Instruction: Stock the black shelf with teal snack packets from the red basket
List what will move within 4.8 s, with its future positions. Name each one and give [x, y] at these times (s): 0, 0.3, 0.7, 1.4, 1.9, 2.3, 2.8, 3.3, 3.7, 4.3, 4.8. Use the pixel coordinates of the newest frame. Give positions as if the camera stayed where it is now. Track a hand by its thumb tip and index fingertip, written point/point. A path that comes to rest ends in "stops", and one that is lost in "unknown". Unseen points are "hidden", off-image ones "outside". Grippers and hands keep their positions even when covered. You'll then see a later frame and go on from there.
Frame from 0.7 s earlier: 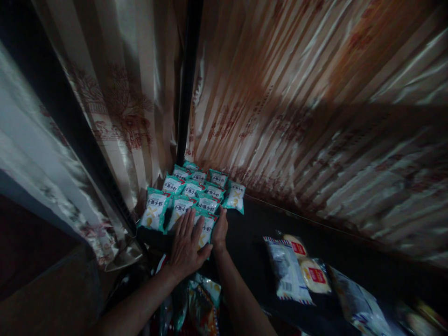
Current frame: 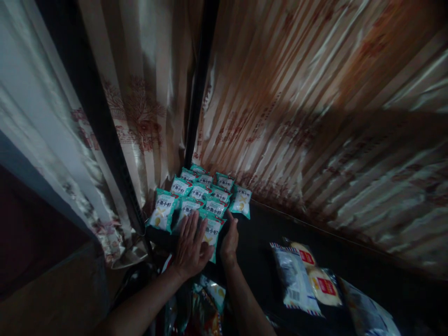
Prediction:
left hand: [209, 244]/[205, 220] [193, 234]/[193, 215] [192, 230]/[194, 212] [193, 230]/[194, 213] [207, 262]/[198, 234] [204, 262]/[200, 238] [201, 253]/[204, 232] [201, 251]/[202, 230] [203, 253]/[202, 230] [200, 252]/[200, 230] [197, 254]/[201, 233]
right hand: [236, 220]/[227, 211] [231, 225]/[227, 214] [224, 222]/[225, 215] [224, 224]/[225, 216] [230, 225]/[228, 216] [229, 241]/[226, 229] [218, 234]/[222, 224] [215, 233]/[221, 225] [215, 232]/[220, 225] [210, 237]/[221, 228] [209, 237]/[219, 229]

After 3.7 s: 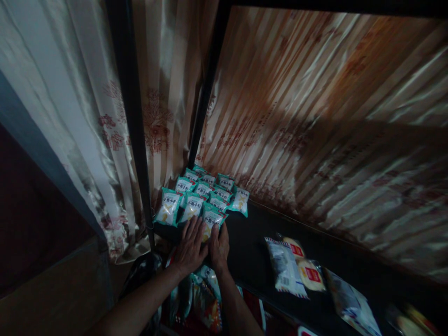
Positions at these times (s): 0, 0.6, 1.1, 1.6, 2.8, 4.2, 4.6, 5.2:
teal snack packet: hidden hidden hidden hidden [207, 282] [201, 275] [199, 275] [197, 286]
left hand: [206, 244]/[206, 224] [203, 243]/[204, 224] [201, 245]/[205, 227] [201, 253]/[201, 231] [189, 317]/[196, 306] [205, 288]/[204, 286] [203, 288]/[203, 286] [197, 276]/[197, 283]
right hand: [217, 226]/[221, 221] [213, 230]/[222, 223] [212, 230]/[220, 224] [219, 248]/[228, 236] [216, 313]/[215, 304] [210, 289]/[210, 279] unknown

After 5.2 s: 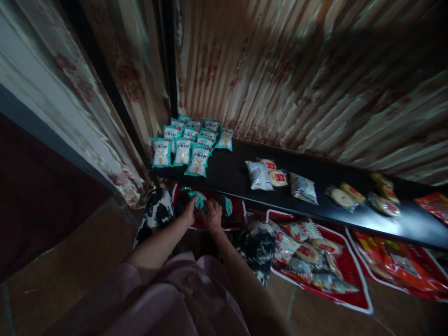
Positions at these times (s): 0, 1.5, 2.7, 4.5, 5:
teal snack packet: [198, 201] [195, 207] [198, 210] hidden [204, 213]
left hand: [197, 195]/[198, 200] [189, 200]/[195, 200] [193, 199]/[200, 201] unknown
right hand: [203, 210]/[204, 202] [199, 222]/[201, 211] [205, 218]/[205, 211] unknown

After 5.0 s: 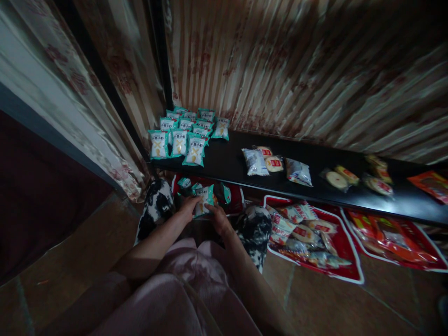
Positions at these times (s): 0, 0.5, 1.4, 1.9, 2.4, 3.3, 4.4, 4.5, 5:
teal snack packet: [203, 200] [203, 203] [203, 201] [204, 201] [204, 198] [199, 185] [215, 167] [219, 162] [225, 151]
left hand: [204, 196]/[201, 196] [200, 191]/[203, 196] [205, 193]/[202, 194] [204, 200]/[202, 197] [200, 197]/[202, 195] [188, 188]/[189, 181] [207, 169]/[208, 164] [211, 167]/[210, 161] [221, 161]/[217, 152]
right hand: [206, 205]/[205, 200] [209, 207]/[205, 205] [207, 207]/[207, 202] [209, 207]/[206, 202] [208, 205]/[205, 199] [198, 191]/[199, 187] unknown

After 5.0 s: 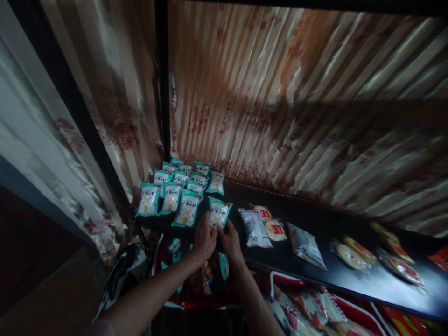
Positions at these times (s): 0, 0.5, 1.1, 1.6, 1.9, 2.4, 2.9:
teal snack packet: [218, 214] [220, 203] [218, 193] [217, 189] [217, 188] [217, 187] [215, 191]
left hand: [213, 227]/[209, 213] [214, 217]/[212, 204] [215, 202]/[212, 195] [215, 198]/[211, 191] [215, 198]/[210, 191] [214, 199]/[211, 191] [215, 206]/[213, 199]
right hand: [217, 224]/[219, 219] [219, 210]/[221, 207] [218, 197]/[221, 193] unknown

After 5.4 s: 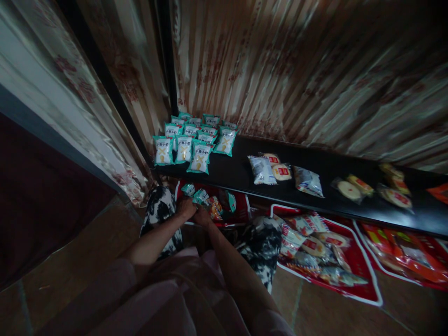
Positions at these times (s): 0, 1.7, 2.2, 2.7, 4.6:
teal snack packet: [200, 198] [210, 205] [210, 210] [211, 211] [206, 213]
left hand: [193, 204]/[193, 202] [199, 199]/[198, 200] [201, 200]/[200, 201] [201, 201]/[200, 205] [205, 201]/[206, 203]
right hand: [192, 213]/[191, 207] [222, 206]/[216, 206] [221, 208]/[216, 208] [222, 209]/[218, 208] [212, 228]/[203, 218]

